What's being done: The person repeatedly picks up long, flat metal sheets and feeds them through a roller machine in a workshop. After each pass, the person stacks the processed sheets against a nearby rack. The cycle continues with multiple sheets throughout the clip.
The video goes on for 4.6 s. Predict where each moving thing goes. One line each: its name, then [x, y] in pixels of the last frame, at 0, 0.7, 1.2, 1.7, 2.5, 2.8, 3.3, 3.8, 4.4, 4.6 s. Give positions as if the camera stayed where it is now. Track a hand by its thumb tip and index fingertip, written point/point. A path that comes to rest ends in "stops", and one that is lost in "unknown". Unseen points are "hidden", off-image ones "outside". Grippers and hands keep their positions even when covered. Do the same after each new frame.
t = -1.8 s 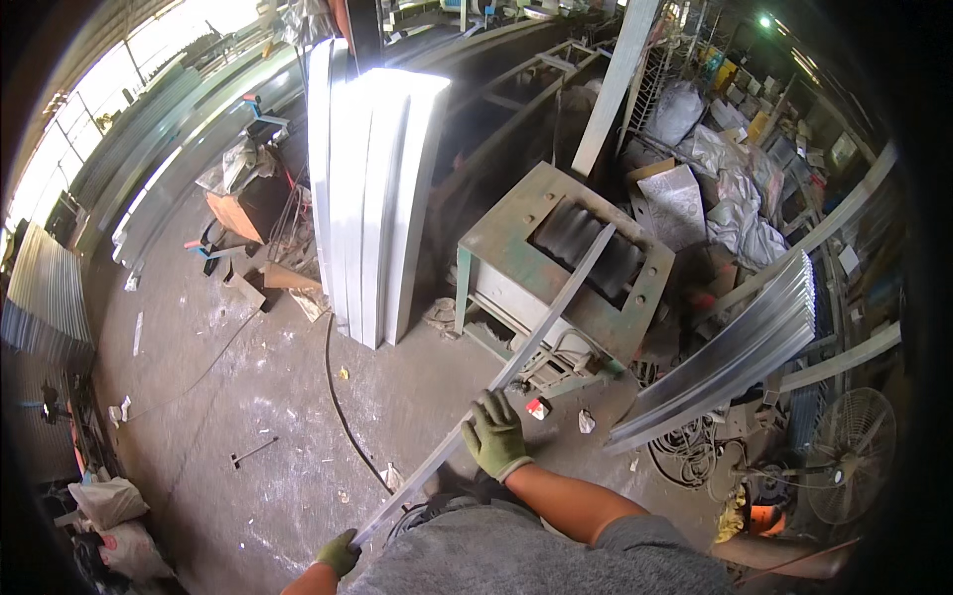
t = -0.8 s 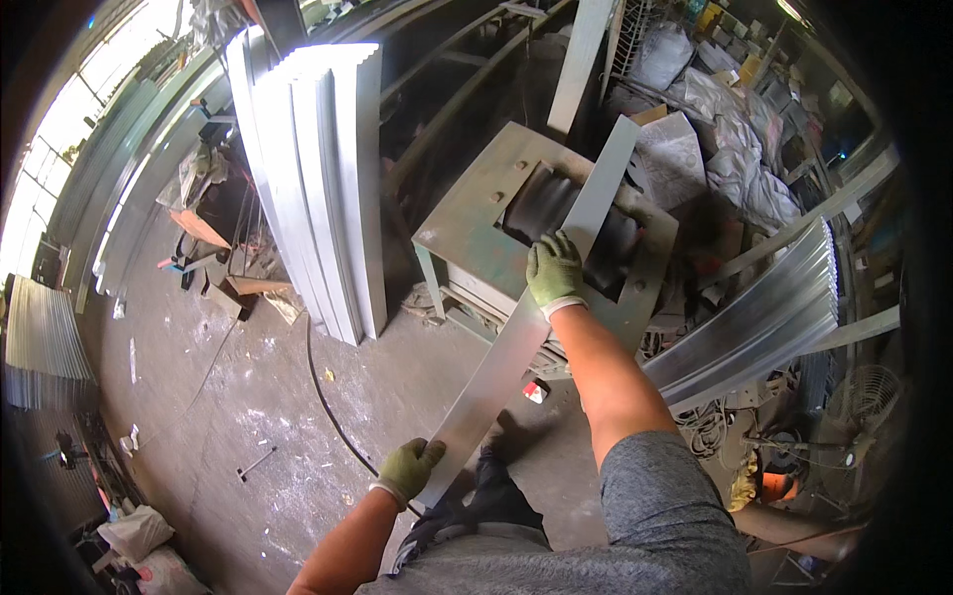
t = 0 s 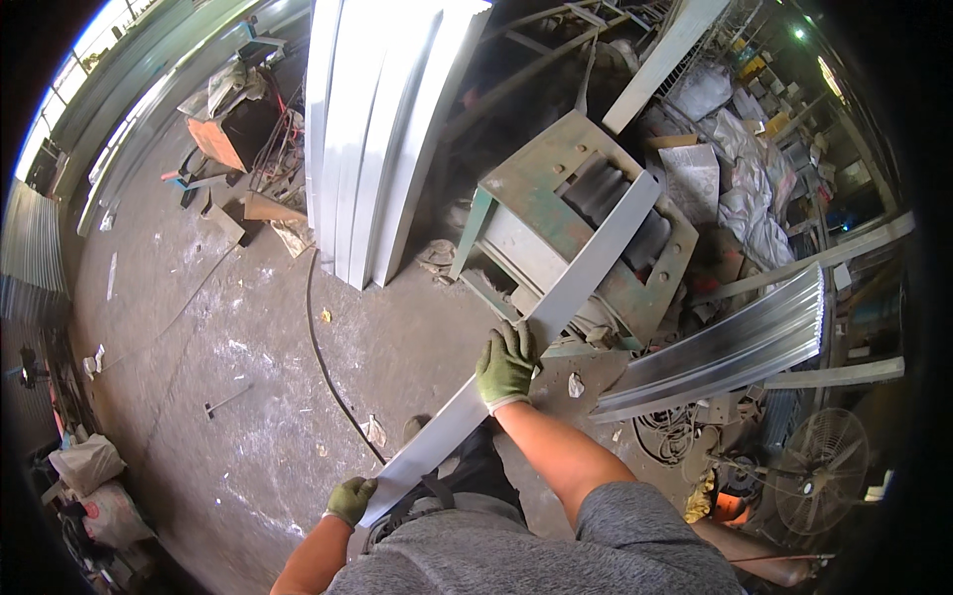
long silver metal strip: [521, 342] [505, 360] [561, 281] [620, 208] [630, 186] [647, 175] [641, 193] [628, 205] [623, 213] [605, 228]
left hand: [374, 481]/[370, 488] [334, 511]/[333, 512] [453, 404]/[431, 408] [562, 274]/[534, 278] [555, 271]/[544, 272] [593, 241]/[575, 250] [577, 277]/[565, 282] [521, 323]/[520, 314] [552, 297]/[522, 307] [519, 334]/[491, 342]
right hand: [488, 345]/[494, 332] [433, 400]/[444, 379] [532, 280]/[548, 261] [572, 272]/[583, 249] [585, 250]/[591, 237] [605, 226]/[613, 218] [585, 263]/[598, 248] [540, 301]/[558, 284] [577, 269]/[579, 270] [583, 250]/[587, 250]

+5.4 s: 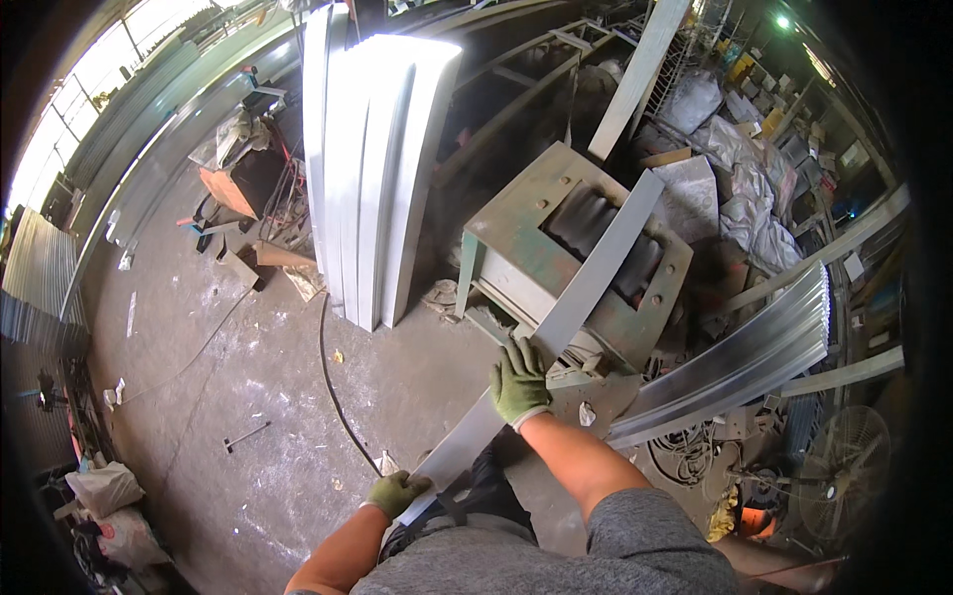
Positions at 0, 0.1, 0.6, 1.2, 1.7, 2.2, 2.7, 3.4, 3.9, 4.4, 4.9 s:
long silver metal strip: [543, 342] [529, 363] [480, 384] [571, 326] [632, 274] [405, 368] [489, 384] [562, 313] [529, 367] [498, 406] [539, 345]
left hand: [428, 483]/[409, 486] [410, 496]/[393, 498] [341, 529]/[331, 526] [343, 457]/[329, 427] [343, 413]/[330, 383] [213, 417]/[147, 396] [307, 508]/[303, 481] [452, 444]/[445, 435] [417, 501]/[409, 484] [369, 533]/[366, 517] [434, 458]/[424, 449]
right hand: [494, 370]/[503, 349] [475, 387]/[486, 367] [449, 422]/[466, 397] [532, 347]/[514, 331] [573, 338]/[572, 318] [476, 387]/[466, 362] [489, 399]/[477, 386] [584, 292]/[579, 284] [542, 357]/[533, 349] [486, 413]/[484, 406] [567, 316]/[557, 307]

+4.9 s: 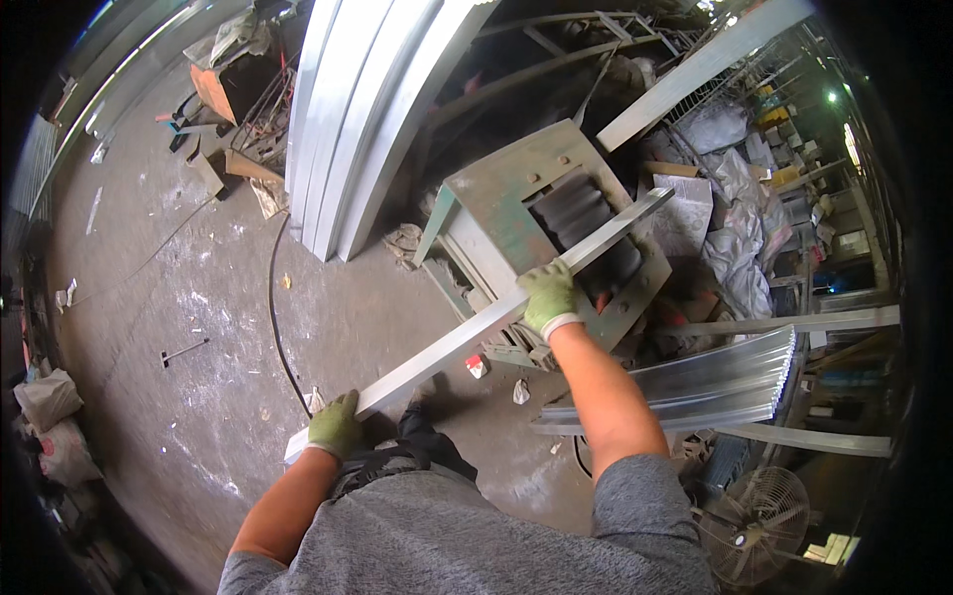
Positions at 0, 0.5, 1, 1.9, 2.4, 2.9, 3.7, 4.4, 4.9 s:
long silver metal strip: [491, 320] [513, 308] [529, 302] [462, 351] [508, 316] [450, 343] [516, 287] [451, 353] [508, 308]
left hand: [362, 411]/[353, 399] [359, 427]/[354, 415] [421, 384]/[402, 392] [294, 448]/[293, 457] [391, 394]/[378, 396] [279, 453]/[278, 455] [378, 418]/[376, 390] [304, 475]/[308, 458] [382, 411]/[385, 391]
right hand: [527, 297]/[520, 285] [492, 310]/[494, 301] [529, 249]/[536, 263] [398, 351]/[409, 359] [511, 263]/[518, 275] [367, 367]/[378, 371] [460, 277]/[480, 294] [352, 385]/[372, 395] [478, 280]/[490, 300]

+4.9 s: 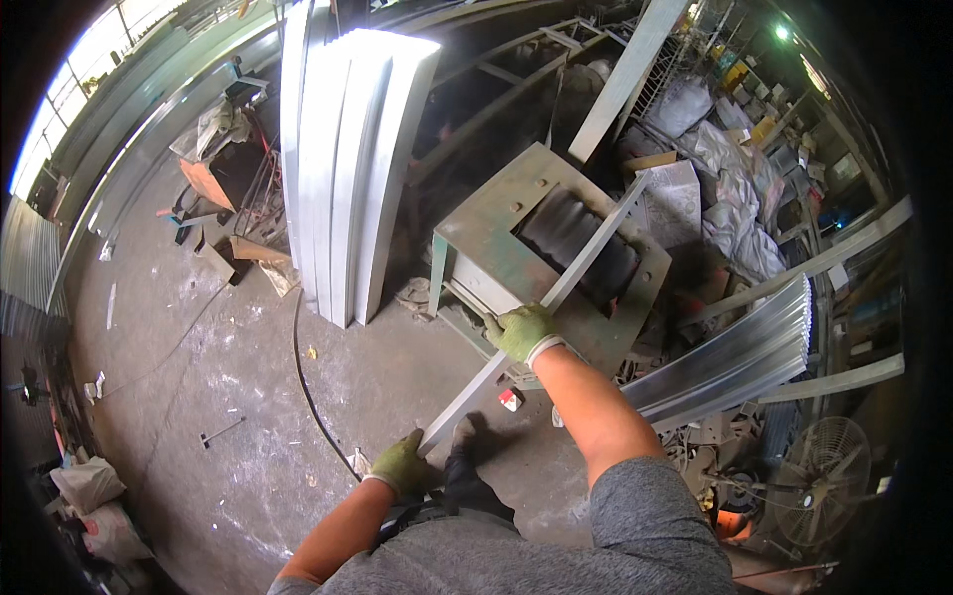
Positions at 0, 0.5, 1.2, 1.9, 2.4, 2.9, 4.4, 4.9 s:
long silver metal strip: [521, 335] [501, 363] [514, 347] [473, 395] [462, 411] [429, 419] [548, 232] [305, 199]
left hand: [422, 456]/[422, 437] [371, 521]/[367, 507] [432, 437]/[415, 442] [370, 498]/[364, 501] [356, 515]/[349, 515] [316, 531]/[309, 534] [523, 339]/[470, 265] [340, 248]/[300, 208]
right hand: [486, 315]/[503, 331] [406, 437]/[419, 436] [483, 306]/[499, 324] [417, 389]/[434, 402] [399, 410]/[416, 423] [363, 437]/[365, 428] [460, 364]/[449, 338] [554, 418]/[555, 423]

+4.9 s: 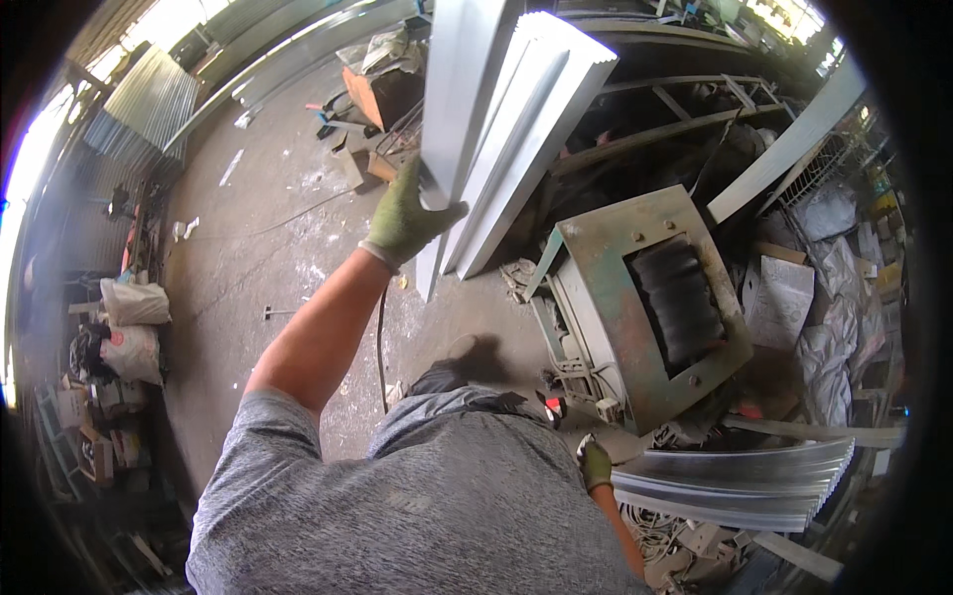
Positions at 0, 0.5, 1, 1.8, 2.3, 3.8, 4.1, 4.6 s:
long silver metal strip: [450, 149] [512, 120] [542, 132] [549, 159] [550, 150] [525, 173] stops
left hand: [464, 204]/[442, 156] [504, 207]/[479, 168] [523, 210]/[504, 176] [520, 213]/[520, 234] [528, 205]/[516, 208] [415, 332]/[411, 333] [386, 336]/[380, 324] [358, 335]/[348, 317]
right hand: [579, 445]/[577, 449] [569, 461]/[571, 458] [550, 466]/[554, 466] unknown

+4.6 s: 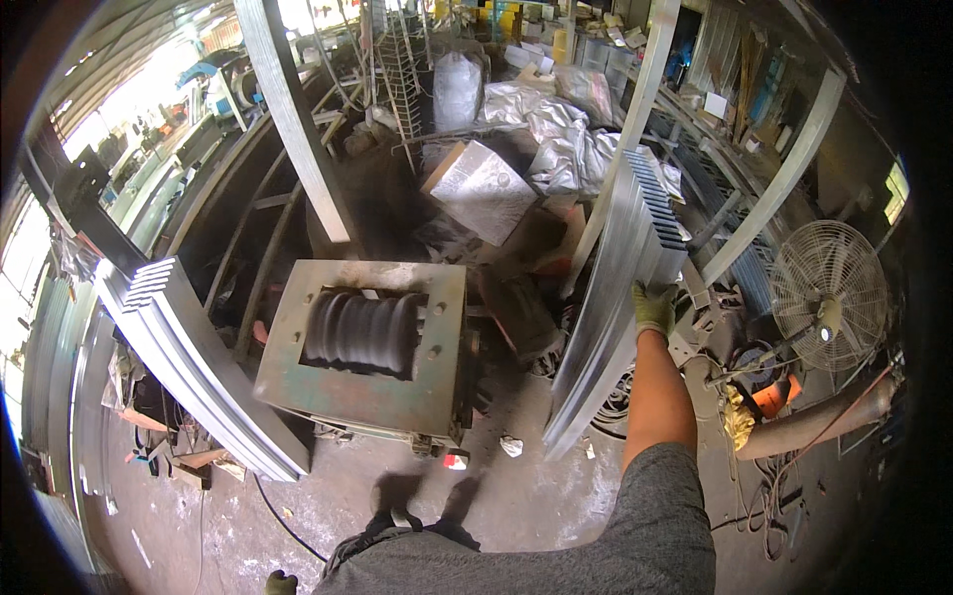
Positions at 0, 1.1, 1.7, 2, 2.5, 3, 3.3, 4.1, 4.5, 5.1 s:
long silver metal strip: [618, 350] [543, 447] [339, 477] [363, 458] [356, 417] [348, 431] [349, 462] [360, 482] [360, 406] [377, 267]
left hand: [292, 573]/[279, 569] [361, 542]/[340, 511] [309, 568]/[302, 555] outside outside outside/[335, 590] outside outside [346, 558]/[345, 559] [363, 390]/[357, 395]
right hand: [636, 283]/[680, 283] [624, 364]/[640, 328] [362, 399]/[386, 373] [367, 403]/[363, 418] [346, 386]/[367, 395] [340, 390]/[361, 403] [332, 447]/[357, 447] [330, 500]/[360, 483] [346, 416]/[372, 414] [523, 503]/[529, 510]

